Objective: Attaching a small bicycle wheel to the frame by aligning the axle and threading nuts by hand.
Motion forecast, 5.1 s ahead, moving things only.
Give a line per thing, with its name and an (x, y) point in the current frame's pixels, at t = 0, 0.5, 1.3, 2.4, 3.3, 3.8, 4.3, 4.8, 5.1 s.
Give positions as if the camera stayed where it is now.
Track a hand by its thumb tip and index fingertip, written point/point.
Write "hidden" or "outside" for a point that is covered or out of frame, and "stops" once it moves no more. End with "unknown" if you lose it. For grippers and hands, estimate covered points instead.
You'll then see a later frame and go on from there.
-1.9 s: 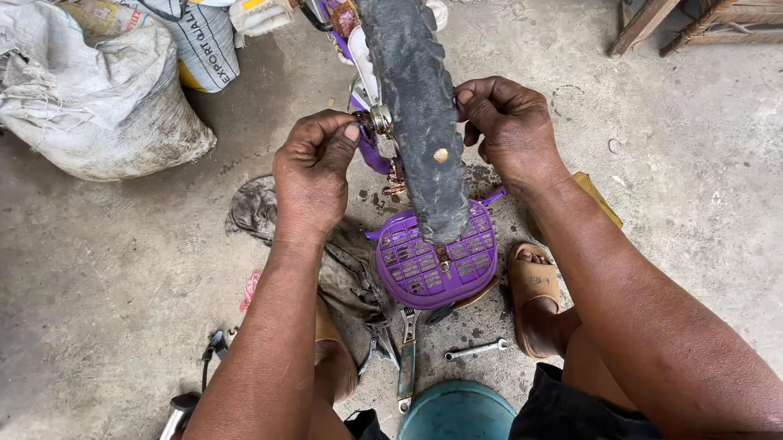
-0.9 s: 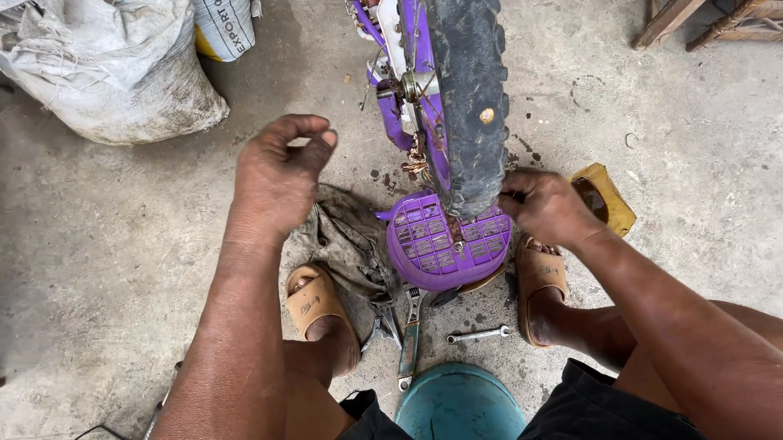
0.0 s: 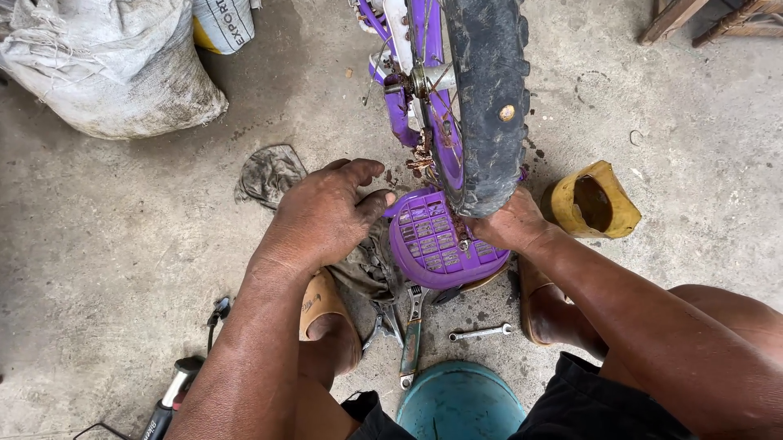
small metal washer: hidden hidden (517, 194) hidden (499, 70) (496, 70) (493, 68) stops
left hand: (385, 193)/(379, 168) (393, 195)/(386, 172) (482, 252)/(488, 236) (526, 253)/(528, 247) (517, 302)/(508, 277) (513, 301)/(505, 274) (502, 308)/(502, 275) (500, 311)/(497, 276) (499, 311)/(493, 279)
right hand: (461, 212)/(465, 211) (450, 210)/(449, 213) (531, 197)/(518, 201) (551, 149)/(544, 128) (499, 78)/(499, 56) (494, 87)/(496, 58) (500, 82)/(497, 59) (504, 63)/(498, 62) (500, 63)/(501, 64)

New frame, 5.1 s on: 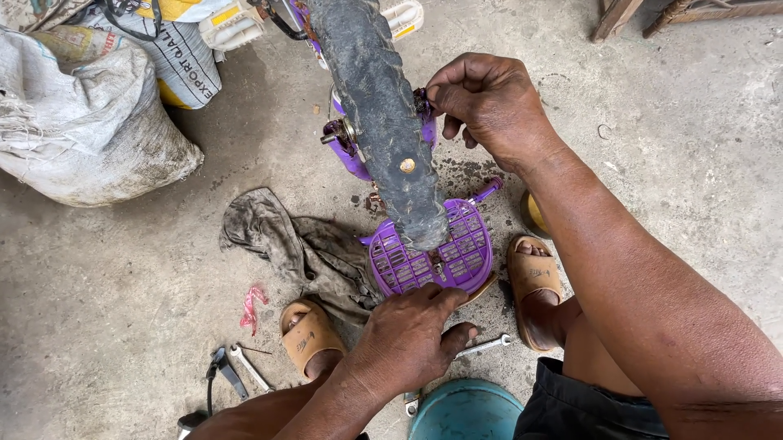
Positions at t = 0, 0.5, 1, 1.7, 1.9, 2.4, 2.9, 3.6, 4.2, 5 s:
left hand: (471, 332)/(464, 299) (473, 332)/(465, 297) (467, 329)/(461, 292) (316, 192)/(315, 170) (320, 179)/(323, 156) (346, 200)/(347, 176) (311, 234)/(309, 208) (340, 237)/(333, 210) (347, 242)/(340, 210) (367, 251)/(362, 232)
right hand: (430, 95)/(431, 95) (434, 98)/(433, 94) (435, 98)/(435, 89) (433, 97)/(434, 108) (443, 101)/(437, 109) (443, 131)/(435, 110) (471, 221)/(466, 214) (445, 239)/(456, 239) (447, 234)/(455, 231) (461, 223)/(462, 217)

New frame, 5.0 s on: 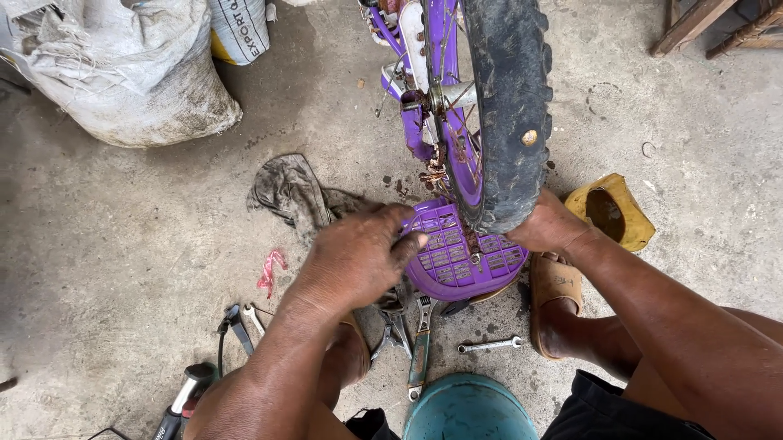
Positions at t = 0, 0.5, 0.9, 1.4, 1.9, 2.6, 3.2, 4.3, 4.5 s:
left hand: (422, 230)/(415, 211) (436, 253)/(434, 230) (438, 259)/(443, 246) (469, 247)/(451, 240) (452, 244)/(445, 242) (469, 266)/(473, 256) (473, 263)/(483, 262) (473, 268)/(463, 263) (468, 270)/(464, 268)
right hand: (501, 219)/(502, 213) (511, 213)/(510, 204) (510, 217)/(506, 205) (523, 199)/(525, 190) (515, 209)/(519, 202) (512, 232)/(512, 224) (510, 235)/(511, 224) (503, 226)/(502, 220) (506, 238)/(518, 248)

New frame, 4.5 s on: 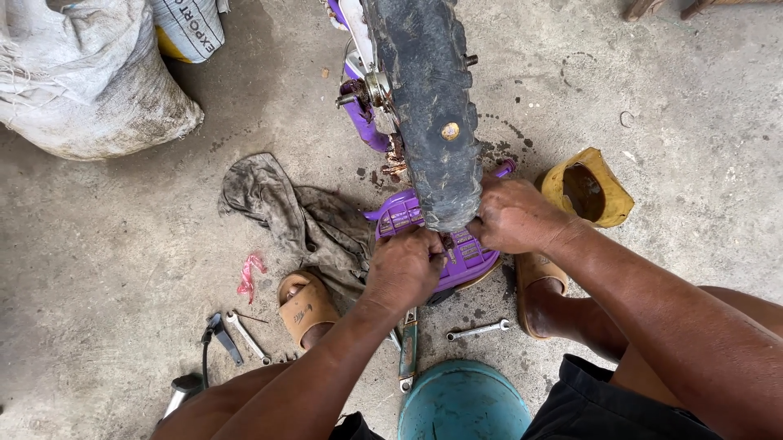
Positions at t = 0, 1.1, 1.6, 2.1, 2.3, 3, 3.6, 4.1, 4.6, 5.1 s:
small metal axle nut: hidden hidden (432, 295) (429, 301) (427, 301) (332, 108) (340, 99) stops
left hand: (443, 260)/(438, 259) (411, 276)/(426, 278) (424, 308)/(438, 292) (433, 315)/(432, 297) (431, 316)/(431, 302) (341, 128)/(328, 109) (350, 115)/(337, 95) (348, 109)/(339, 85) (349, 113)/(345, 107) (357, 115)/(348, 112)
right hand: (477, 225)/(491, 234) (450, 271)/(437, 273) (434, 314)/(429, 311) (426, 314)/(447, 325) (425, 316)/(442, 324) (428, 325)/(420, 305) (426, 325)/(419, 304) (478, 232)/(482, 224) (494, 162)/(499, 140) (475, 72)/(471, 60)

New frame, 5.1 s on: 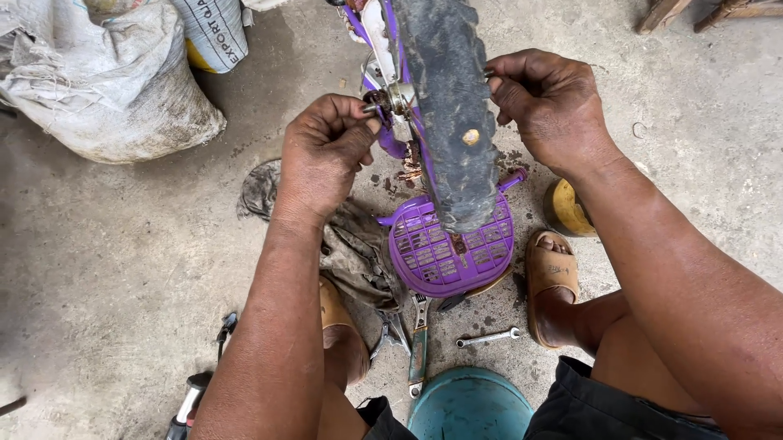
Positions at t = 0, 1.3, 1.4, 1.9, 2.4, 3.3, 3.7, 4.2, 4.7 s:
left hand: (376, 124)/(368, 120) (369, 114)/(375, 108) (377, 117)/(376, 104) (382, 122)/(374, 104) (383, 120)/(379, 107) (395, 143)/(379, 118) (433, 177)/(395, 123) (435, 180)/(373, 127) (422, 169)/(378, 117)
right hand: (489, 84)/(485, 73) (492, 104)/(487, 82) (490, 99)/(487, 82) (487, 89)/(484, 84) (489, 82)/(489, 86) (490, 87)/(489, 85) (488, 92)/(488, 83) (490, 93)/(489, 80) (492, 98)/(488, 83)

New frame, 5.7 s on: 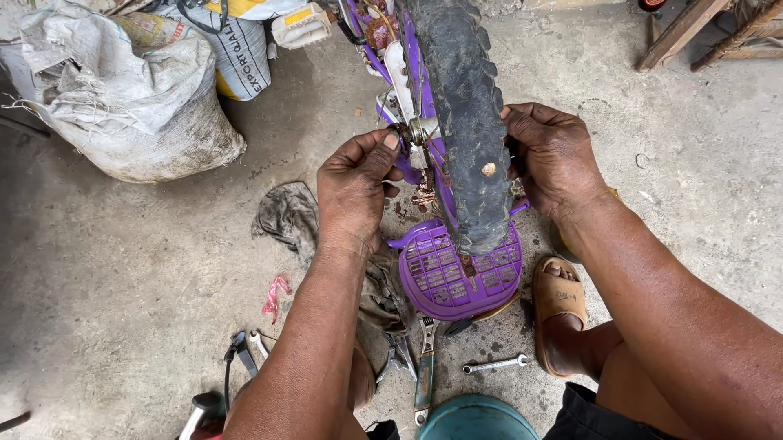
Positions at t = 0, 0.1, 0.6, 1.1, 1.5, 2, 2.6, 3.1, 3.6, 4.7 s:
dirty grey rag: (296, 222) (296, 222) (296, 222) (296, 222) (296, 222) (296, 222) (296, 222) (296, 222) (313, 222) (298, 341)
left hand: (395, 137)/(394, 137) (393, 138)/(394, 140) (395, 131)/(399, 144) (399, 154)/(399, 148) (396, 145)/(394, 140) (395, 149)/(395, 142) (325, 170)/(319, 157) (357, 271)/(358, 276) (384, 291)/(386, 299) (223, 276)/(209, 285)
right hand: (496, 109)/(496, 117) (498, 111)/(499, 117) (494, 109)/(495, 117) (504, 112)/(504, 119) (498, 110)/(500, 115) (495, 111)/(496, 112) (512, 225)/(508, 226) (501, 365)/(481, 343) (485, 395)/(482, 373) (492, 263)/(491, 266)

